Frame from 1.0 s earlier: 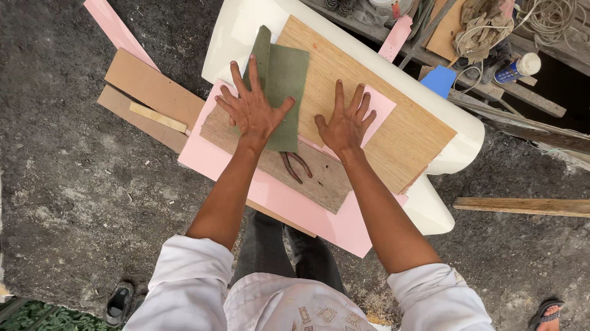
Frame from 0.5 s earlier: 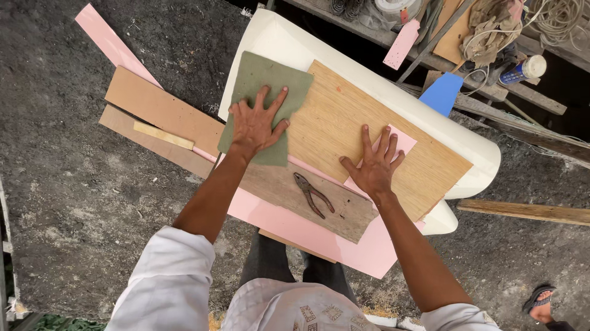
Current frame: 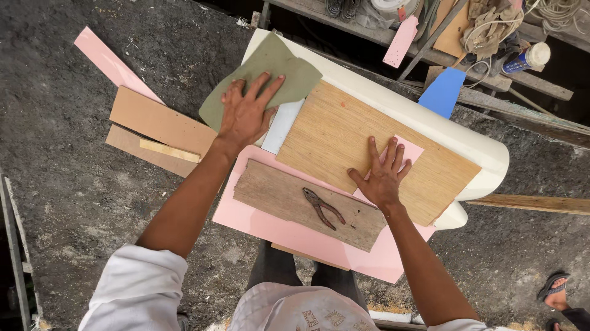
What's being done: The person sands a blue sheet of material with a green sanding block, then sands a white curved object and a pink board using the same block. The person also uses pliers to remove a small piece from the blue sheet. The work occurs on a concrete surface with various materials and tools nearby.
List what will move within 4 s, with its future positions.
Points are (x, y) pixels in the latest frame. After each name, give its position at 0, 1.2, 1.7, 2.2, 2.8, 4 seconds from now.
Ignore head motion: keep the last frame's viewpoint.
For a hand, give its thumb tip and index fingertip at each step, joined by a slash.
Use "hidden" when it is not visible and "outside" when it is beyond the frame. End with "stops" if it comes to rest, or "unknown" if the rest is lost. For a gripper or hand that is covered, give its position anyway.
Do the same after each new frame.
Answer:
green sandpaper sheet: (261, 85) (278, 212) (278, 215) (278, 215) (278, 215) (308, 268)
rusty metal pliers: (321, 206) (345, 228) (358, 281) (355, 260) (363, 260) (433, 305)
gray-brown wooden plank: (307, 204) (307, 204) (307, 204) (307, 204) (307, 204) (396, 234)
left hand: (270, 110)/(278, 81) (314, 211)/(292, 185) (319, 244)/(349, 199) (321, 241)/(348, 198) (332, 248)/(357, 204) (311, 289)/(294, 270)
right hand: (347, 172)/(371, 138) (343, 240)/(350, 239) (359, 302)/(360, 294) (349, 278)/(351, 271) (356, 269)/(354, 262) (421, 315)/(421, 309)

